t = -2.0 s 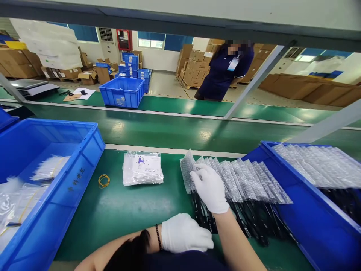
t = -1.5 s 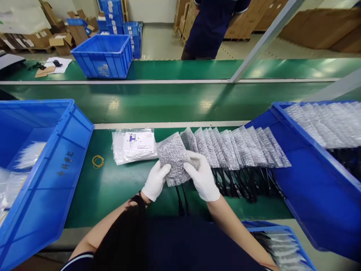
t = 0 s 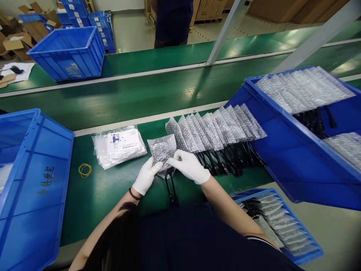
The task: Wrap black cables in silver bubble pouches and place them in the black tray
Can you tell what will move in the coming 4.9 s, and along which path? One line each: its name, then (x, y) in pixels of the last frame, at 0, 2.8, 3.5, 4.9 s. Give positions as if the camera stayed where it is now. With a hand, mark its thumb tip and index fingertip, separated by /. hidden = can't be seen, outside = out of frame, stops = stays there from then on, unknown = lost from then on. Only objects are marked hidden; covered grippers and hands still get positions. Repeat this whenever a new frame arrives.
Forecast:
silver bubble pouch with black cable: (163, 152) (160, 177) (175, 148) (134, 163)
left hand: (163, 161)/(164, 153) (158, 166)/(158, 168) (109, 136)/(105, 137) (136, 162)/(131, 149)
right hand: (169, 160)/(177, 164) (156, 179)/(151, 159) (165, 158)/(166, 150) (157, 163)/(159, 143)

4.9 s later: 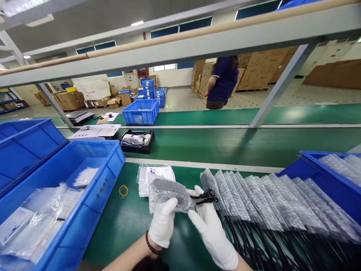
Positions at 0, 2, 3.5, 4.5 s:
silver bubble pouch with black cable: (171, 196) (264, 148) (196, 133) hidden
left hand: (174, 195)/(171, 184) (153, 134)/(156, 132) (200, 137)/(198, 140) (205, 133)/(206, 128)
right hand: (190, 207)/(194, 187) (255, 163)/(265, 150) (203, 136)/(197, 133) (210, 132)/(214, 127)

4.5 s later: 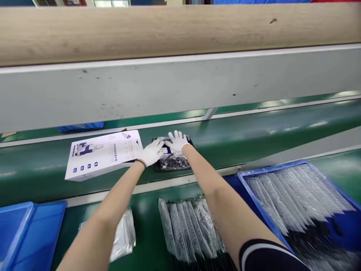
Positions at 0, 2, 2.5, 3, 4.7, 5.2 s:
silver bubble pouch with black cable: (166, 224) (166, 224) (166, 224) (166, 224) (121, 226) (121, 221)
instruction leaflet in clear bag: (123, 232) (249, 146) hidden hidden hidden hidden
right hand: (167, 144)/(171, 135) (208, 150)/(203, 142) (197, 168)/(196, 161) (165, 239)/(169, 240) unknown

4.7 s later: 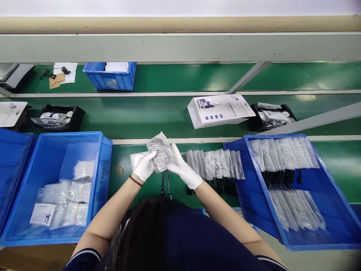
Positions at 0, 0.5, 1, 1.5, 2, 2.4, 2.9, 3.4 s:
silver bubble pouch with black cable: (160, 153) (160, 150) (160, 148) (161, 151) (160, 158) (176, 163) (177, 147) (169, 128)
left hand: (159, 151)/(160, 148) (161, 154)/(162, 151) (163, 154)/(163, 149) (159, 154)/(164, 156) (164, 163)/(164, 157) (158, 163)/(158, 157) (113, 125)/(113, 120) (124, 109)/(120, 107)

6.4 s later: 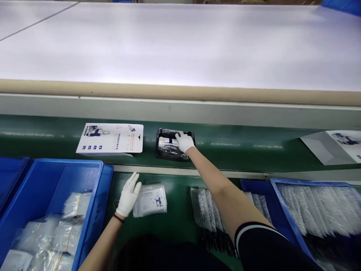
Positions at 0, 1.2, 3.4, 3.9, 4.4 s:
instruction leaflet in clear bag: (151, 199) (197, 155) (221, 145) (234, 142) (261, 142)
left hand: (140, 182)/(139, 174) (139, 215)/(137, 203) unknown
right hand: (180, 143)/(177, 137) (210, 157)/(208, 156) (240, 143)/(237, 138) (256, 148)/(255, 146) (204, 166)/(202, 163)

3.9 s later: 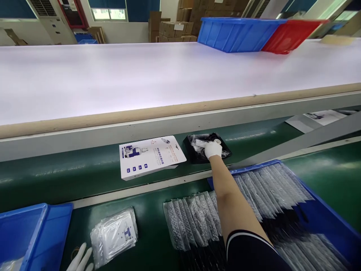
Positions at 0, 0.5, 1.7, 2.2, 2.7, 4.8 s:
silver bubble pouch with black cable: (170, 224) (170, 224) (170, 224) (170, 224) (170, 224) (139, 225)
instruction leaflet in clear bag: (201, 145) (221, 139) stops
instruction leaflet in clear bag: (116, 236) (116, 236) outside outside outside outside
right hand: (208, 147)/(208, 146) (166, 176)/(166, 173) outside outside outside outside

